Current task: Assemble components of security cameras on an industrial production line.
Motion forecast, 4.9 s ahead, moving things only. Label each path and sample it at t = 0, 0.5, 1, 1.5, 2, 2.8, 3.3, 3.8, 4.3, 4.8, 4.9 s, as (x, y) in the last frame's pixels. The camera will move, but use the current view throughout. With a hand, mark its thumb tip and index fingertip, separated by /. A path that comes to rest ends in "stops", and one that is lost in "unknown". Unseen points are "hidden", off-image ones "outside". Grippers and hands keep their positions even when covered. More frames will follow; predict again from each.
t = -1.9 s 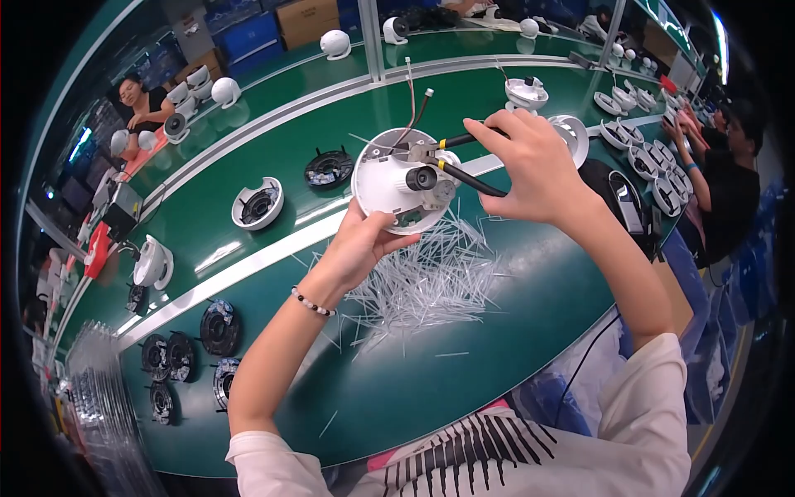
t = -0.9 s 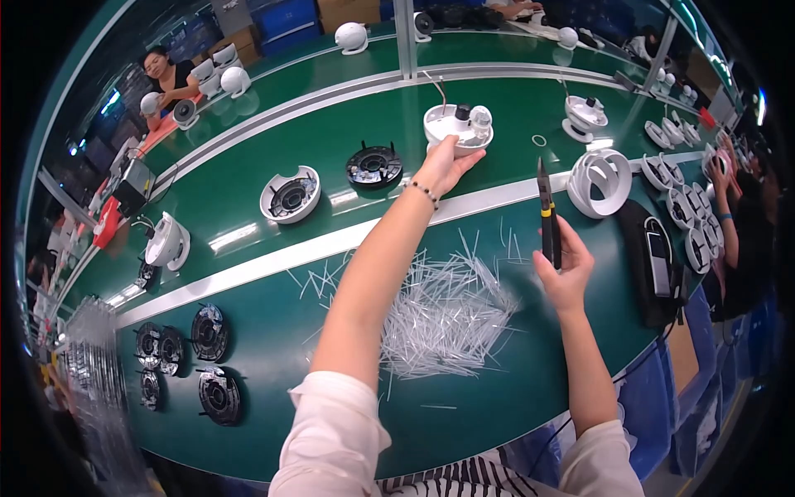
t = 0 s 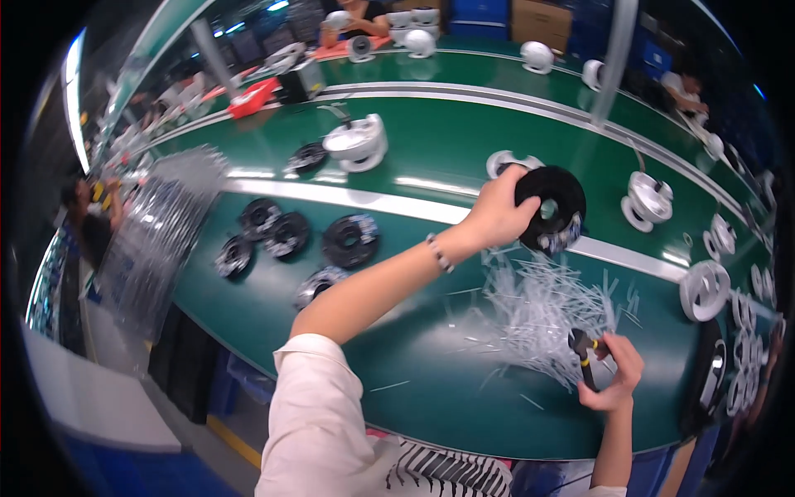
black and yellow cutting pliers: (589, 354) (609, 162) (389, 100) (397, 116) (411, 118) (450, 82) (452, 354) (442, 374) stops
black disc with circuit board: (549, 207) (390, 369) (420, 362) (429, 363) (431, 364) (433, 365) (367, 313) (425, 287) (437, 302) (450, 312) (457, 318)
white plastic ring shell: (707, 291) (707, 291) (707, 291) (707, 291) (707, 291) (707, 291) (707, 291) (707, 291) (693, 312) (641, 412) (619, 418)
left hand: (535, 204)/(530, 184) (443, 357)/(450, 338) (439, 371)/(451, 358) (440, 372)/(452, 360) (438, 372)/(450, 358) (437, 368)/(449, 356) (366, 298)/(395, 295) (396, 283)/(414, 266) (402, 292)/(417, 283) (412, 312)/(426, 287) (421, 319)/(429, 286)
right hand: (585, 379)/(606, 335) (589, 178)/(584, 135) (418, 90)/(404, 83) (421, 103)/(409, 98) (433, 102)/(422, 99) (486, 76)/(469, 67) (449, 380)/(476, 348) (634, 300)/(651, 290) (669, 322)/(670, 324) (604, 409)/(611, 410) (588, 415)/(596, 416)

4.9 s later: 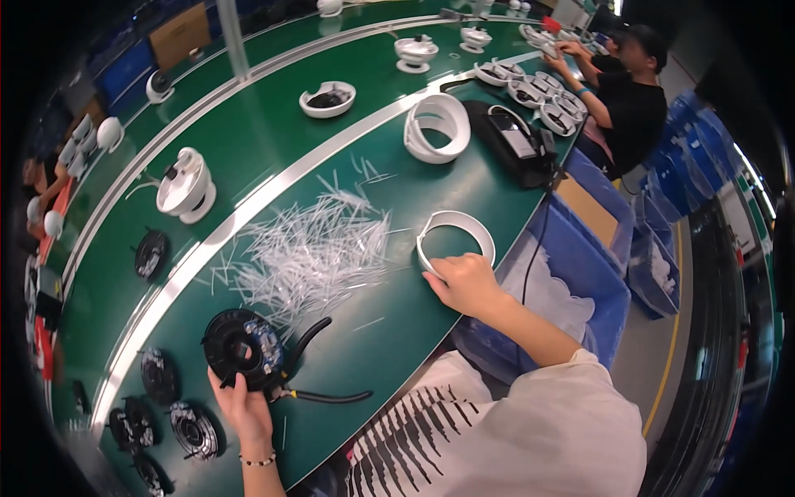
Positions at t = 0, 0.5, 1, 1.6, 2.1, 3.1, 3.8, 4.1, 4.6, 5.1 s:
black disc with circuit board: (244, 350) (225, 358) (229, 341) (220, 382) (223, 388) (149, 246) (164, 216) stops
black disc with circuit board: (152, 255) (152, 255) (152, 255) (152, 255) (152, 255) (152, 255) (232, 168) (265, 180) (242, 195) (208, 328)
white plastic ring shell: (456, 246) (439, 265) (236, 338) (213, 385) (215, 393) (150, 248) (164, 215) stops
white plastic ring shell: (437, 127) (437, 127) (437, 127) (437, 127) (437, 127) (428, 126) (449, 138) (446, 245) (430, 265) (241, 293)
left hand: (237, 376)/(217, 348) (240, 374)/(208, 353) (281, 368)/(228, 330) (186, 370)/(219, 330) (182, 388)/(218, 335) (124, 260)/(135, 252) (225, 169)/(208, 160) (251, 179)/(236, 181) (242, 183)/(241, 175) (199, 314)/(221, 272)
right hand: (429, 275)/(436, 268) (447, 300)/(436, 213) (272, 367)/(261, 255) (262, 415)/(212, 304) (272, 412)/(205, 330) (410, 152)/(416, 141) (426, 155)/(429, 150) (419, 272)/(429, 269) (437, 306)/(414, 228) (254, 341)/(249, 224)

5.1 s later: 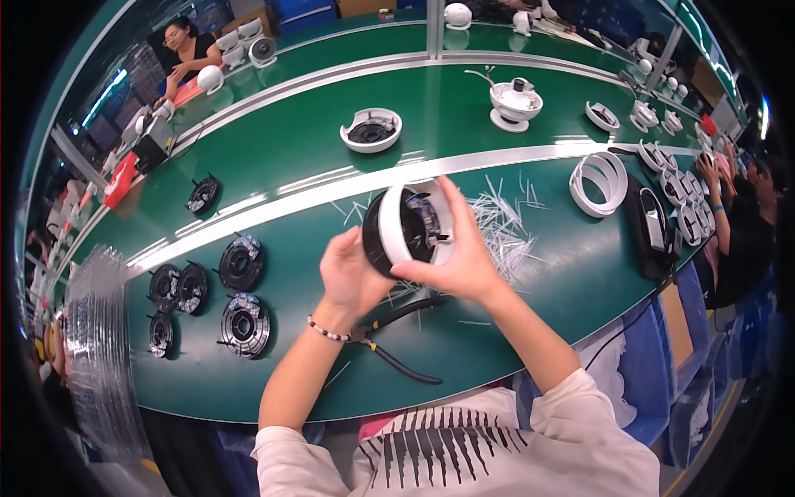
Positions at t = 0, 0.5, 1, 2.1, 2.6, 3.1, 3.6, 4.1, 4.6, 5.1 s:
black disc with circuit board: (400, 231) (378, 277) (373, 285) (327, 177) (361, 137) (400, 126) stops
black disc with circuit board: (204, 195) (204, 195) (204, 195) (204, 195) (204, 195) (285, 163) (262, 232) (355, 260) (341, 285) (329, 284)
white plastic ring shell: (417, 227) (375, 272) (362, 286) (334, 172) (361, 135) (400, 126) stops
white plastic ring shell: (600, 183) (600, 183) (600, 183) (600, 183) (595, 185) (467, 292) (425, 331) (367, 251) (352, 280) (352, 272)
left hand: (356, 223)/(395, 204) (340, 253)/(378, 238) (306, 247)/(377, 238) (287, 166)/(314, 169) (336, 127)/(330, 131) (287, 165)/(274, 158) (316, 195)/(301, 180) (339, 256)/(344, 239) (311, 260)/(350, 243) (308, 271)/(337, 239)
right hand: (394, 275)/(445, 179) (376, 329)/(392, 225) (381, 337)/(365, 235) (559, 183)/(572, 164) (594, 201)/(597, 204) (458, 347)/(460, 331) (452, 370)/(415, 290) (357, 305)/(403, 197) (365, 337)/(378, 223) (368, 329)/(385, 210)

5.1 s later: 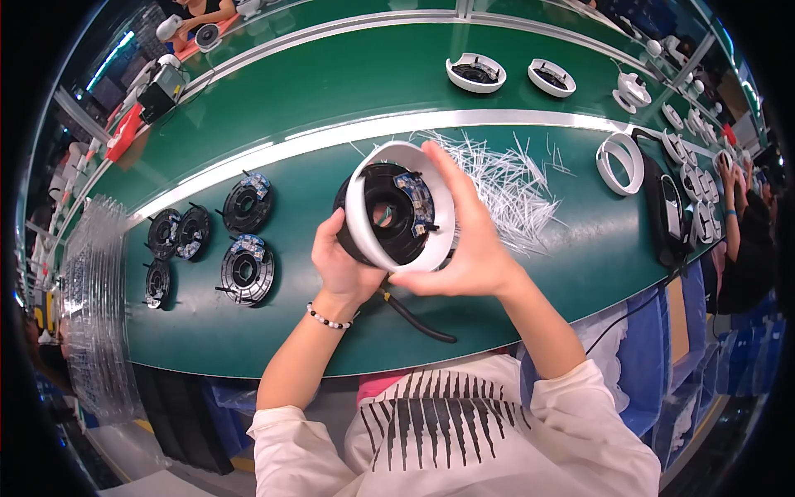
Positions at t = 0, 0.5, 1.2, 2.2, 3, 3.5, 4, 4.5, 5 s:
black disc with circuit board: (384, 214) (384, 213) (374, 234) (380, 121) (385, 76) stops
black disc with circuit board: (247, 204) (247, 204) (247, 204) (247, 204) (247, 203) (306, 199) (330, 264) (339, 222) (392, 232)
white plastic ring shell: (400, 207) (393, 207) (376, 233) (376, 121) (385, 76) stops
white plastic ring shell: (621, 163) (621, 163) (621, 163) (621, 163) (628, 179) (457, 297) (447, 304) (451, 233) (405, 220)
left hand: (336, 209)/(373, 175) (294, 202)/(384, 178) (297, 201)/(381, 185) (318, 115)/(343, 115) (245, 184)/(243, 164) (297, 185)/(295, 162) (323, 224)/(326, 196) (333, 221)/(321, 208) (342, 202)/(399, 192)
right hand: (402, 279)/(435, 148) (383, 269)/(434, 151) (383, 293)/(403, 174) (541, 165)/(567, 126) (619, 179)/(624, 185) (452, 349)/(470, 345) (454, 353)/(419, 258) (444, 299)/(467, 181) (386, 277)/(443, 168)

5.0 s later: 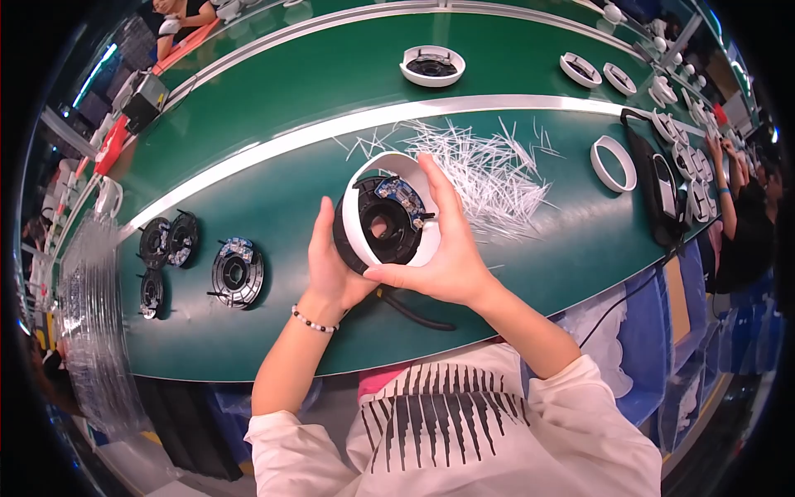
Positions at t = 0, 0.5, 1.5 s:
black disc with circuit board: (380, 225) (359, 229) (393, 202)
white plastic ring shell: (390, 212) (354, 227) (400, 197)
left hand: (328, 197)/(385, 184) (282, 206)/(365, 181) (336, 166)/(388, 156)
right hand: (376, 270)/(428, 157) (353, 289)/(395, 167) (378, 273)/(428, 156)

